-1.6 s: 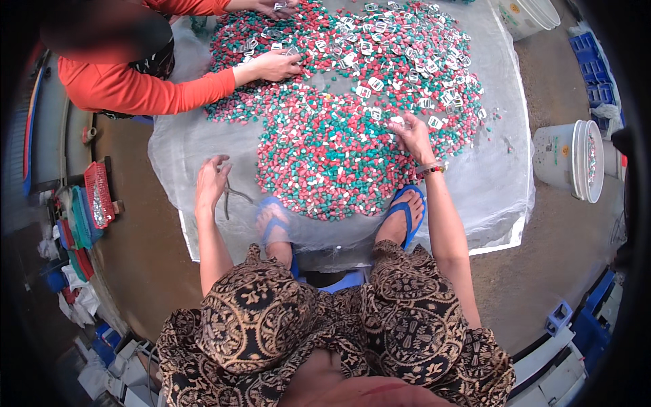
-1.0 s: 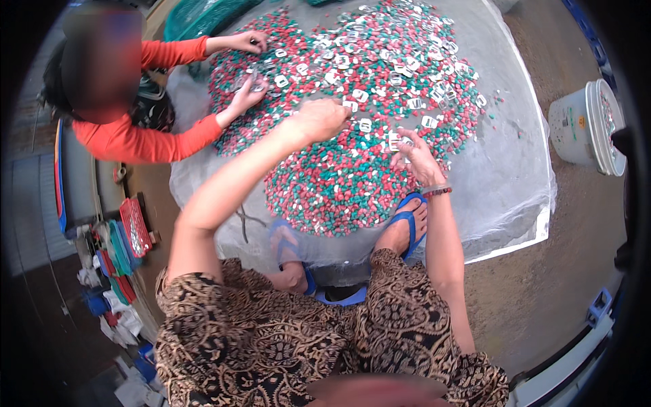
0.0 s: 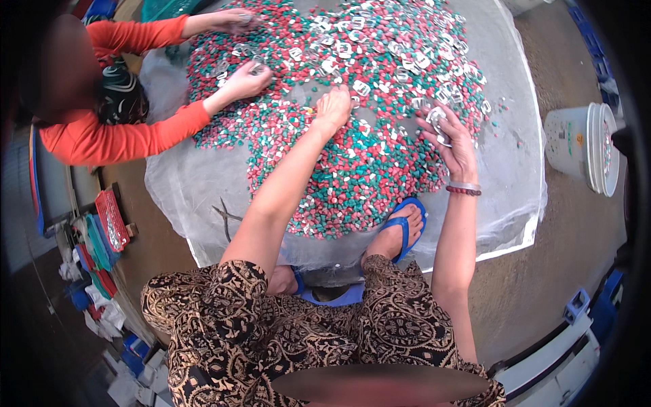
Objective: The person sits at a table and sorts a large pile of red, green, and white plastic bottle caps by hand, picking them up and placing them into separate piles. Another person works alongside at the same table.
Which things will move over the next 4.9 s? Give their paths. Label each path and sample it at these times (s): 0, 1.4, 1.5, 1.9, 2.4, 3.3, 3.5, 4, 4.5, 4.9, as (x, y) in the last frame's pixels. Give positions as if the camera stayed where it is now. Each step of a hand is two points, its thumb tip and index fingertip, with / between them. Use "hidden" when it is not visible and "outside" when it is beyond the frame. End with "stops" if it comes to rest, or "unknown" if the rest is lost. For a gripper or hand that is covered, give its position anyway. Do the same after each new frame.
handful of silver metal buckles: (437, 122) (438, 136) (437, 133) hidden hidden hidden hidden (426, 148) (398, 160) (423, 160)
silver metal buckle: hidden (342, 125) (342, 123) (355, 122) (347, 119) (327, 113) (289, 101) (300, 105) (311, 109) hidden
silver metal buckle: (361, 89) (362, 112) (363, 109) hidden hidden hidden hidden hidden hidden hidden
left hand: (357, 102)/(343, 94) (362, 100)/(366, 106) (361, 99)/(366, 104) (366, 119)/(367, 106) (350, 104)/(356, 94) (325, 103)/(329, 103) (278, 89)/(289, 88) (339, 82)/(326, 74) (296, 80)/(325, 85) (368, 120)/(368, 107)
right hand: (442, 120)/(436, 104) (441, 118)/(433, 115) (440, 114)/(434, 111) (422, 110)/(429, 100) (408, 118)/(412, 114) (398, 129)/(406, 120) (395, 127)/(404, 126) (438, 126)/(417, 119) (404, 145)/(394, 127) (436, 140)/(418, 127)

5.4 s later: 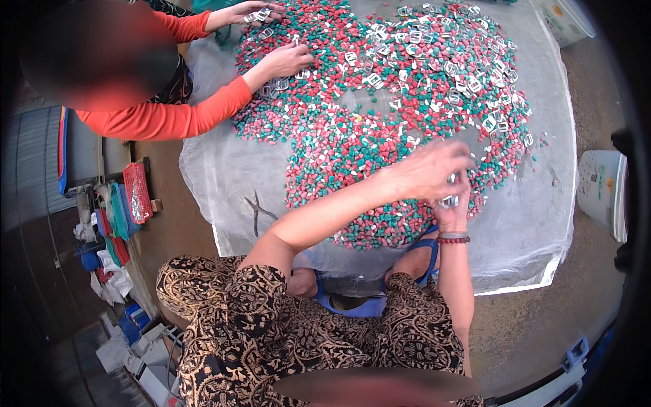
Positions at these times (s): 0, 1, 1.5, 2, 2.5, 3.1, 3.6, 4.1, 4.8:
handful of silver metal buckles: (449, 196) (438, 222) (423, 220) (415, 216) (406, 223) (408, 226) (410, 224) (413, 220) (418, 225)
small bunch of silver buckles: hidden hidden (352, 141) (352, 142) (349, 150) (344, 160) (329, 150) (356, 160) (350, 143)
left hand: (457, 179)/(465, 159) (382, 175)/(391, 163) (352, 140)/(355, 135) (360, 138)/(346, 138) (354, 151)/(354, 149) (365, 152)/(366, 146) (330, 122)/(347, 127) (364, 169)/(355, 167) (368, 136)/(366, 134)
right hand: (464, 165)/(445, 153) (436, 216)/(439, 205) (414, 211)/(415, 203) (410, 206)/(408, 192) (402, 221)/(404, 209) (408, 215)/(407, 211) (423, 206)/(412, 212) (417, 206)/(410, 203) (432, 206)/(422, 211)

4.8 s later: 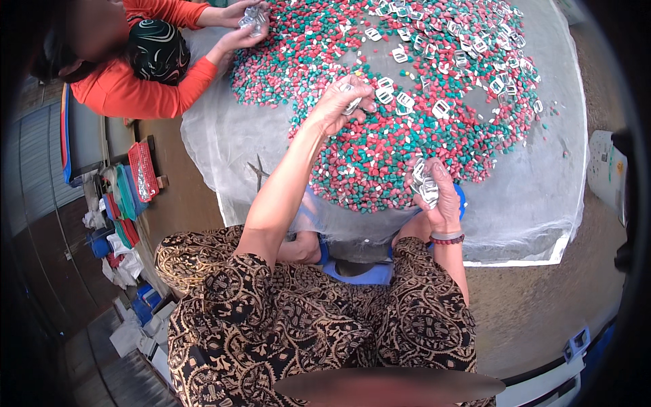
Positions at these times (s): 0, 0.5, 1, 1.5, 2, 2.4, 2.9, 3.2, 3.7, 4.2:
handful of silver metal buckles: (424, 184) (435, 168) (448, 156) hidden hidden hidden hidden hidden hidden hidden
small bunch of silver buckles: hidden hidden hidden hidden hidden (385, 102) (389, 90) (397, 97) (373, 83) hidden
handful of silver metal buckles: hidden hidden hidden hidden hidden hidden (445, 126) (448, 124) (459, 117) (471, 110)
left hand: (370, 92)/(368, 91) (390, 107)/(383, 99) (426, 150)/(435, 119) (371, 122)/(374, 100) (389, 109)/(397, 102) (375, 101)/(375, 89) (386, 80)/(388, 87) (403, 85)/(402, 86) (376, 70)/(384, 67) (407, 116)/(401, 99)
right hand: (439, 165)/(429, 170) (467, 157)/(448, 138) (460, 135)/(453, 130) outside (434, 119)/(429, 98) (428, 119)/(426, 95) (443, 129)/(465, 98) (446, 122)/(452, 91) (427, 109)/(429, 103) (481, 100)/(474, 89)

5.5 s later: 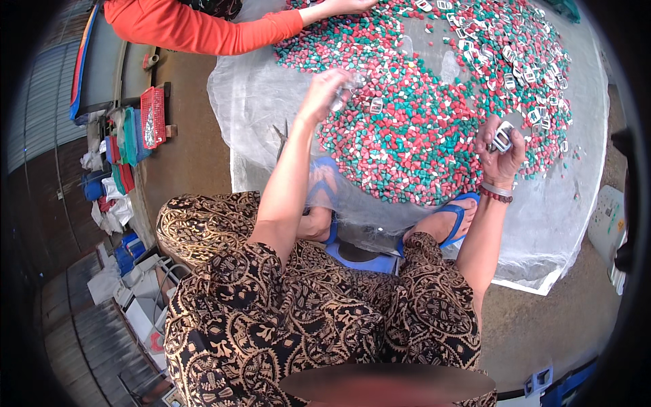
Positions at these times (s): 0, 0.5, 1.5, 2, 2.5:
handful of silver metal buckles: (501, 137) (464, 152) (469, 147) (474, 155) (476, 155)
left hand: (345, 76)/(351, 81) (378, 111)/(367, 101) (369, 104)/(360, 84) (378, 71)/(379, 75) (401, 71)/(400, 60)
right hand: (513, 131)/(494, 134) (479, 143)/(461, 117) (481, 143)/(475, 127) (489, 149)/(482, 141) (486, 157)/(475, 130)

